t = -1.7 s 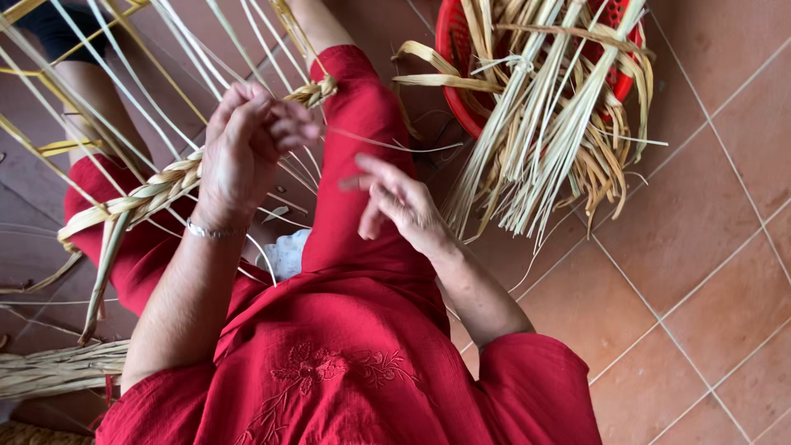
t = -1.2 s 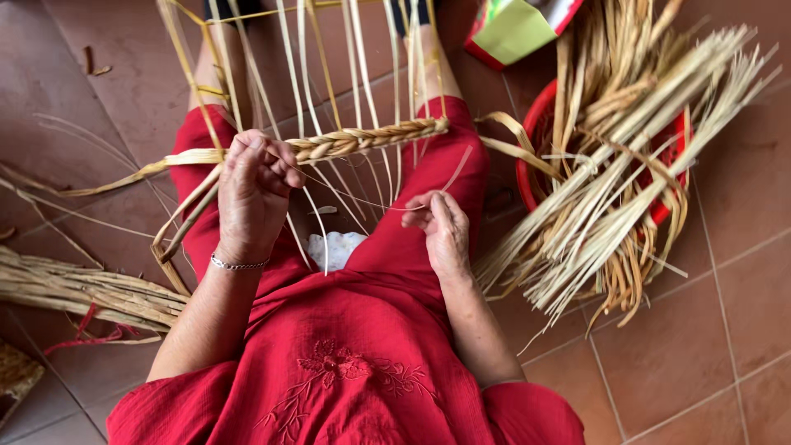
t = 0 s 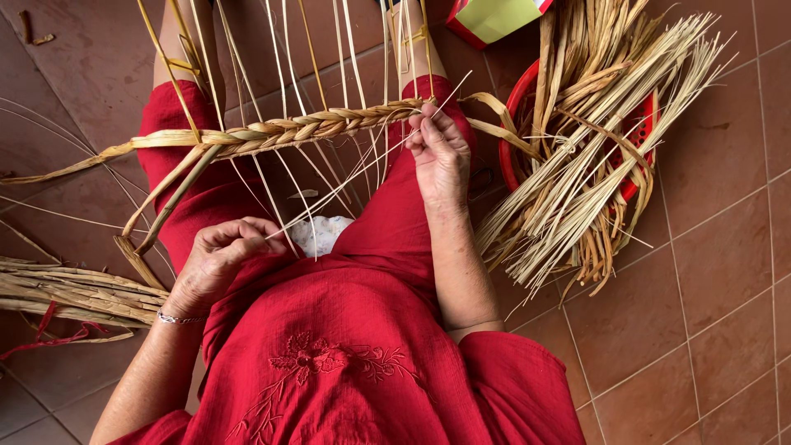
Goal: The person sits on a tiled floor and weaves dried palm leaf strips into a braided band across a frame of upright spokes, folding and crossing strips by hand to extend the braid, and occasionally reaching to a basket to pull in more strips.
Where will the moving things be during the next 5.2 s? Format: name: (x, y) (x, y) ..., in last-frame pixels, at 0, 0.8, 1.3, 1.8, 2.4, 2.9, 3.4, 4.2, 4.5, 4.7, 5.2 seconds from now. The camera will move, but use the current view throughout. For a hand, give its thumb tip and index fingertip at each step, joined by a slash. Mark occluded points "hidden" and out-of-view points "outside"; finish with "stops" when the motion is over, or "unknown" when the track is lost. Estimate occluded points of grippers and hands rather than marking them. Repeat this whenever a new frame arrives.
thin pale reed strip: (365, 167) (401, 184) (419, 204) (438, 182) (411, 186) (427, 176) (435, 173) (442, 168) (467, 185) (458, 197) (402, 175)
left hand: (260, 240)/(268, 249) (290, 247)/(295, 250) (321, 247)/(316, 253) (347, 228)/(343, 234) (331, 232)/(331, 233) (345, 239)/(341, 234) (327, 244)/(325, 240) (365, 216)/(355, 184) (403, 202)/(408, 177) (417, 211)/(419, 204) (399, 186)/(398, 183)
right hand: (429, 122)/(428, 108) (485, 134)/(480, 131) (499, 159)/(493, 162) (417, 206)/(408, 189) (417, 179)/(416, 163) (427, 174)/(420, 162) (434, 172)/(432, 167) (407, 175)/(408, 170) (423, 195)/(424, 189) (432, 205)/(434, 190) (459, 184)/(468, 174)

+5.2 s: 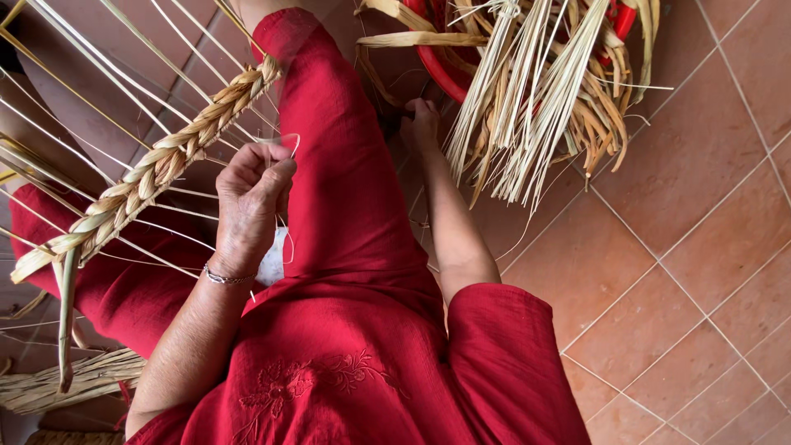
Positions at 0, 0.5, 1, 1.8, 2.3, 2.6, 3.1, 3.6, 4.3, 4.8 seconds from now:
thin pale reed strip: (284, 148) (282, 127) (271, 82) (207, 67) (80, 116) (49, 147) (51, 149) (138, 143) (27, 105) (19, 258)
dark metal scissors: hidden hidden hidden (444, 75) (280, 188) (238, 179) (222, 187) (232, 166) hidden hidden
left hand: (288, 164)/(286, 160) (290, 166)/(295, 159) (283, 113)/(292, 119) (231, 101)/(239, 102) (109, 142)/(123, 130) (76, 163)/(84, 149) (47, 157)/(53, 148) (150, 157)/(146, 150) (32, 112)/(36, 88) (21, 264)/(21, 254)
right hand: (396, 101)/(400, 83) (376, 120)/(397, 104) (377, 114)/(369, 91) (432, 74)/(437, 58) (313, 204)/(276, 183) (243, 173)/(237, 174) (220, 207)/(212, 158) (221, 187)/(212, 142) (406, 124)/(414, 117) (387, 52)/(388, 35)

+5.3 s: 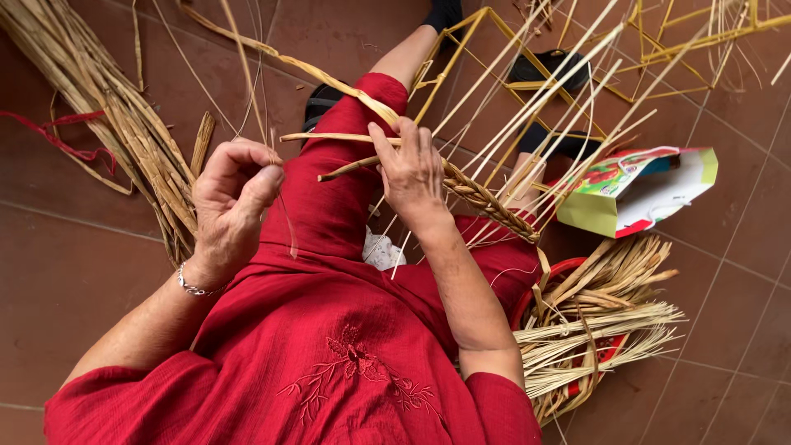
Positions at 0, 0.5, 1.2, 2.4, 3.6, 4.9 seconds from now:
thin pale reed strip: (265, 138) (362, 144) (378, 184) (389, 149) (368, 166) (371, 175)
left hand: (272, 170)/(269, 162) (364, 171)/(365, 166) (398, 159)/(406, 149) (407, 120)/(394, 114) (409, 120)/(405, 118) (414, 149)/(414, 144)
right hand: (387, 159)/(375, 123) (427, 122)/(431, 110) (387, 112)/(393, 118) (426, 115)/(427, 89) (444, 136)/(445, 131) (439, 133)/(439, 113)

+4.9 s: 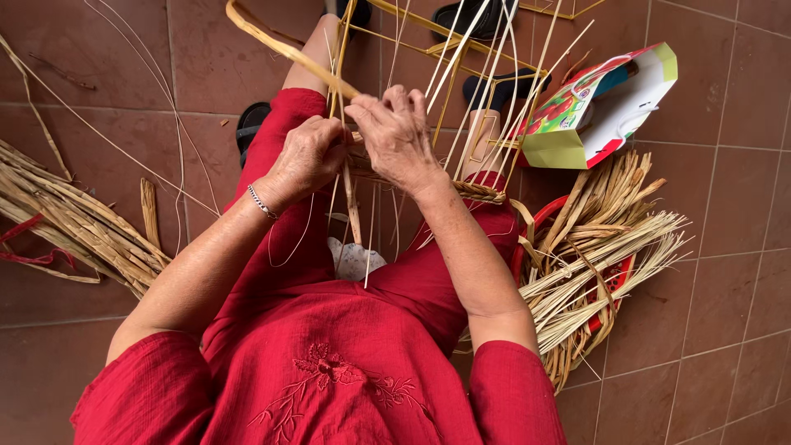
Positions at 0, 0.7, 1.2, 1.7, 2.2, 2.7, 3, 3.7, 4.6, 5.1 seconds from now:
yellow wire frame with spokes and braided band: (439, 124) (432, 128) (431, 133) (426, 138) (427, 142) (428, 137) (429, 136) (424, 141) stops
thin pale reed strip: (311, 185) (307, 167) (311, 177) (311, 186) (307, 198) (310, 190) (310, 191) (312, 193) (313, 198) (310, 205)
left hand: (346, 144)/(343, 140) (344, 151)/(342, 145) (345, 150)/(343, 141) (335, 152)/(335, 145) (351, 142)/(360, 112) (353, 152)/(352, 142) (356, 138)/(348, 133) (352, 146)/(347, 141) (359, 148)/(372, 145) (383, 187)/(369, 168)
right hand: (364, 120)/(354, 100) (460, 165)/(459, 157) (605, 228)/(579, 202) (384, 163)/(394, 158) (383, 176)/(389, 173) (366, 145)/(371, 145) (371, 165)/(366, 157) (376, 161)/(391, 168) (435, 202)/(445, 198) (438, 141)/(448, 142)

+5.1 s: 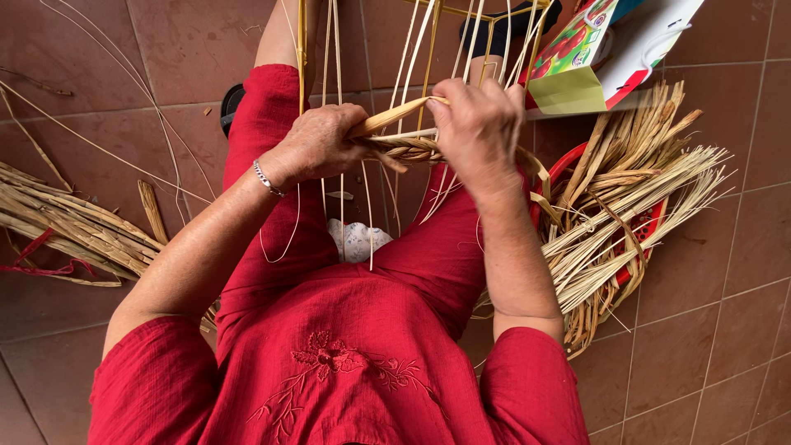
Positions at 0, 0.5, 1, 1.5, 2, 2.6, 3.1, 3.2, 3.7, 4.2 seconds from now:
yellow wire frame with spokes and braided band: (410, 96) (408, 95) (408, 103) (408, 102) (406, 97) (403, 98) (406, 103) (405, 100) (412, 88) (420, 52)
left hand: (374, 155)/(358, 135) (346, 84)/(352, 113) (361, 114)/(355, 114) (346, 83)/(342, 68) (366, 110)/(362, 101) (383, 132)/(375, 120) (381, 98)/(379, 97) (373, 99)/(373, 78) (160, 105)/(160, 102) (74, 232)/(44, 253)
right hand: (428, 95)/(439, 94) (423, 144)/(430, 127) (394, 139)/(406, 142) (394, 145)/(405, 143) (394, 132)/(401, 89) (394, 128)/(407, 130) (402, 135)/(416, 145) (418, 130)/(430, 139) (439, 126)/(445, 131) (377, 142)/(385, 147)

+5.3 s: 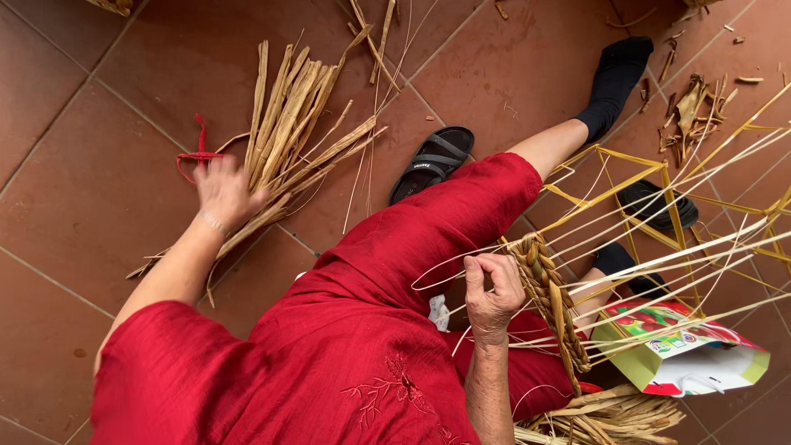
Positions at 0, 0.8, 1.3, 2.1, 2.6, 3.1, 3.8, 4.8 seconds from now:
yellow wire frame with spokes and braided band: (612, 266) (612, 266) (612, 266) (612, 266) (612, 266) (612, 266) (612, 266) (539, 279)
small bunch of dried leaf strips: (371, 31) outside (344, 99) (314, 185) (328, 199) (362, 234) stops
single tan dried leaf strip: hidden hidden hidden (330, 171) (330, 183) (372, 229) (426, 320) (539, 365)
left hand: (268, 190)/(247, 168) outside (284, 184)/(285, 158) (328, 190)/(312, 163) (339, 178)/(340, 173) (331, 196)/(322, 162) (538, 355)/(528, 343) (527, 306)/(541, 294)
right hand: (469, 256)/(474, 261) (499, 253)/(507, 255) (456, 264)/(463, 268) (468, 193)/(454, 182) (468, 195)/(457, 180) (444, 205)/(447, 206) (561, 353)/(557, 341) unknown

